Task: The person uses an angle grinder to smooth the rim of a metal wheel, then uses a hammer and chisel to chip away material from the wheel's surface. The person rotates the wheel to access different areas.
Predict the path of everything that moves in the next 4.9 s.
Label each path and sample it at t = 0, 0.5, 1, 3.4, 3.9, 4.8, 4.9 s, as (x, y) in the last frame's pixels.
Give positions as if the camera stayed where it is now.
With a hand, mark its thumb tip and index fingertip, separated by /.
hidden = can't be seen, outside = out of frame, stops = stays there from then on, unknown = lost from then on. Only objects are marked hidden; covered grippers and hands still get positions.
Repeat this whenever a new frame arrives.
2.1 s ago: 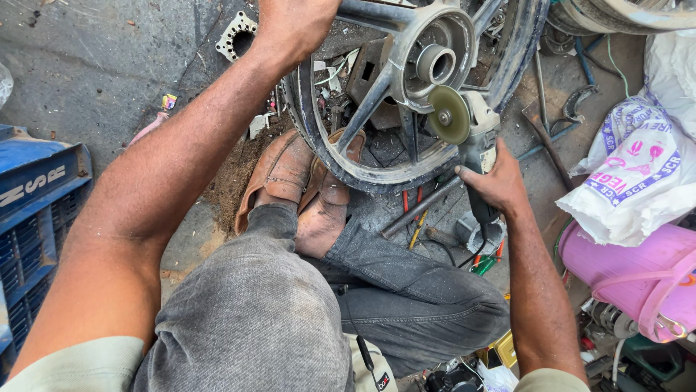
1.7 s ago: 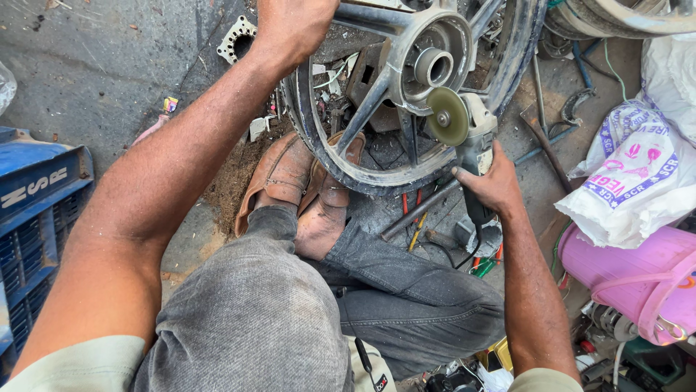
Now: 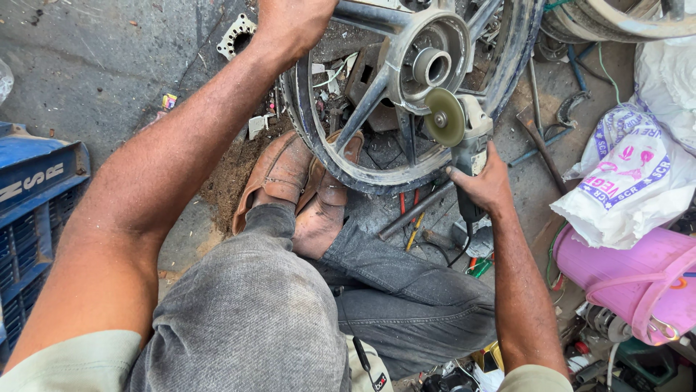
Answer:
spoked metal wheel: (426, 63) (413, 59) (398, 56) hidden (438, 46) (428, 52) (428, 51)
angle grinder: (470, 151) (452, 159) (496, 181) (530, 293) (526, 289) (537, 290) (537, 290)
right hand: (451, 173)/(473, 143) (431, 179)/(453, 149) (460, 201)/(475, 185) (525, 294)/(518, 289) (528, 290)/(524, 296) (421, 174)/(423, 174) (417, 171)/(424, 170)

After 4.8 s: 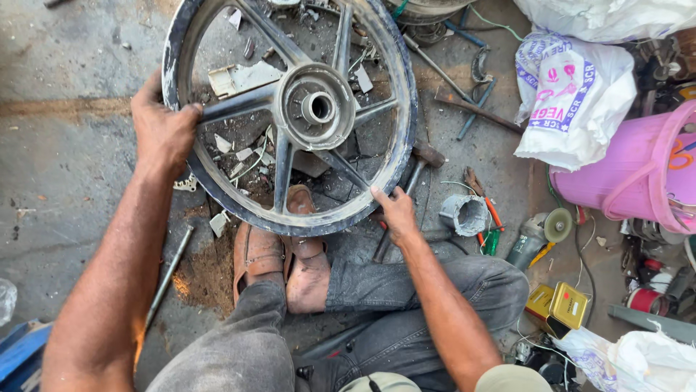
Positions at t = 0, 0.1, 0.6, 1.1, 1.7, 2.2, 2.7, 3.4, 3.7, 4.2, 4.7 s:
spoked metal wheel: (314, 107) (314, 106) (309, 84) (300, 78) (305, 85) (317, 113) (305, 119) (280, 97) (257, 73) (234, 70) (291, 111)
left hand: (195, 109)/(176, 68) (191, 109)/(174, 65) (152, 113)/(120, 63) (127, 135)/(82, 89) (153, 154)/(108, 120) (172, 182)/(104, 162) (167, 197)/(86, 185) (136, 181)/(61, 169) (116, 155)/(53, 139) (128, 147)/(88, 127) (195, 181)/(164, 164)
right hand: (372, 193)/(377, 191) (369, 192)/(377, 187) (368, 171)/(376, 167) (357, 145)/(370, 145) (359, 142)/(370, 145) (358, 151)/(368, 151) (357, 149)/(366, 149) (354, 140)/(362, 138) (351, 129)/(357, 127) (354, 113)/(360, 114) (381, 157)/(387, 158)

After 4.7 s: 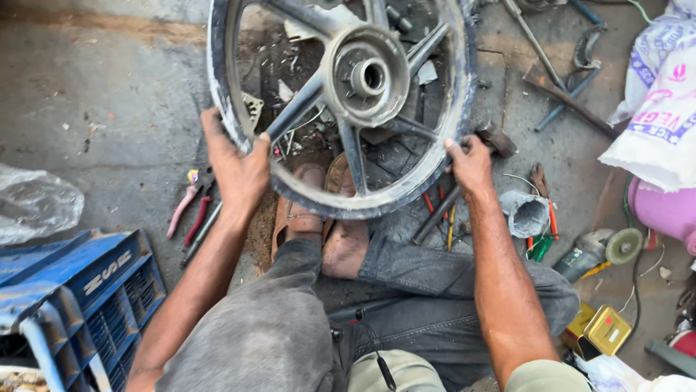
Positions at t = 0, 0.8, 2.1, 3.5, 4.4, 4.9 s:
spoked metal wheel: (365, 76) (363, 101) (438, 102) (425, 109) (421, 102) (419, 102)
left hand: (258, 137)/(232, 114) (253, 189)/(242, 179) (308, 118)/(281, 24) (325, 126)/(286, 41) (294, 114)/(275, 46) (274, 121)/(262, 62)
right hand: (447, 142)/(452, 144) (442, 185)/(450, 175) (465, 152)/(471, 141) (400, 198)/(421, 180) stops

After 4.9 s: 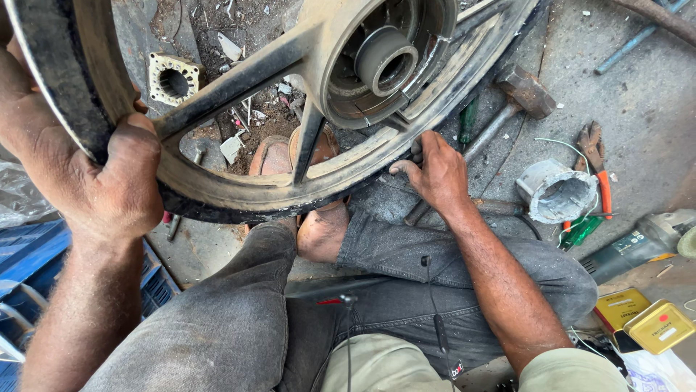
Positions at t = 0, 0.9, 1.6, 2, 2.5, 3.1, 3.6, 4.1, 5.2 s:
spoked metal wheel: (383, 58) (385, 54) (378, 49) (362, 39) (356, 17) (340, 11) (322, 10) (310, 25) (311, 48)
left hand: (132, 131)/(74, 57) (130, 118)/(69, 37) (121, 104)/(90, 60) (128, 58)/(122, 48) unknown
right hand: (389, 171)/(417, 150) (390, 170)/(418, 147) (394, 171)/(421, 146) (400, 168)/(427, 145) (404, 162)/(431, 137) (410, 156)/(436, 135) (394, 164)/(429, 136) (343, 244)/(379, 206) (461, 266)/(534, 254)

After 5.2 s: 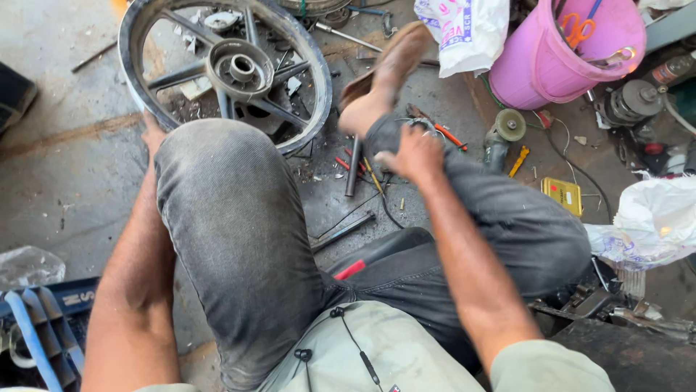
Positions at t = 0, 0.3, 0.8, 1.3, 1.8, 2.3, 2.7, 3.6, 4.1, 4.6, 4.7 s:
spoked metal wheel: (240, 69) (240, 67) (243, 65) (244, 66) (240, 69) (247, 86) (246, 84) (271, 108) stops
left hand: (199, 114)/(141, 86) (207, 125)/(146, 106) (222, 133)/(165, 104) (218, 132)/(161, 113) (208, 153)/(153, 138) (189, 155)/(147, 134) (166, 127)/(131, 103) (179, 135)/(158, 114) (188, 156)/(161, 144) (222, 185)/(208, 186) (200, 174)/(190, 174)
right hand: (375, 160)/(406, 131) (393, 150)/(409, 129) (312, 188)/(308, 179) (273, 211)/(262, 233) (292, 152)/(297, 130) (297, 173)/(301, 151) (311, 118)/(322, 102) (352, 123)/(361, 117) (350, 104)/(358, 93) (352, 98)/(367, 87) (351, 130)/(367, 122)

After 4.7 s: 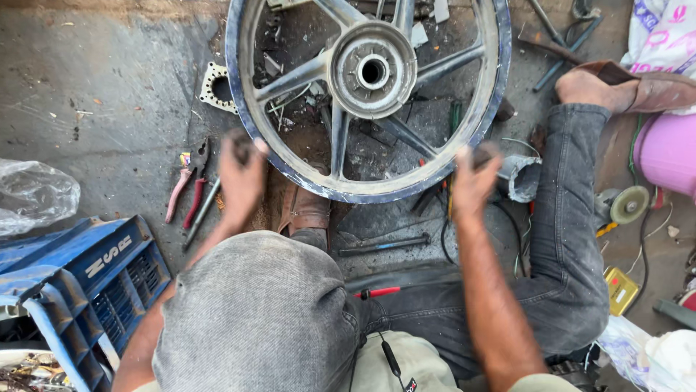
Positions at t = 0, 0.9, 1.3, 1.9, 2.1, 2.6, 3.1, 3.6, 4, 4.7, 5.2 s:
metal-handled hammer: (433, 193) (433, 193) (433, 193) (433, 193) (433, 193) (468, 150) stops
long steel chisel: (384, 246) (384, 246) (384, 246) (384, 246) (384, 246) (384, 246) (384, 246) (375, 246) (380, 238) (413, 9) (416, 9)
left hand: (263, 143)/(250, 132) (265, 151)/(255, 163) (276, 151)/(280, 159) (275, 167)/(279, 173) (267, 159)/(276, 159) (285, 188)/(288, 198) (314, 204)/(305, 212) (339, 236)/(337, 225) (364, 243)/(383, 225) (422, 17)/outside (417, 26)/(421, 12)
right hand: (459, 148)/(482, 142) (472, 143)/(492, 128) (459, 137)/(489, 108) (490, 152)/(496, 139) (461, 196)/(467, 185) (413, 191)/(431, 182) (400, 233)/(405, 221) (400, 245)/(396, 238) (393, 249)/(393, 235) (449, 193)/(459, 178) (439, 191)/(449, 178)

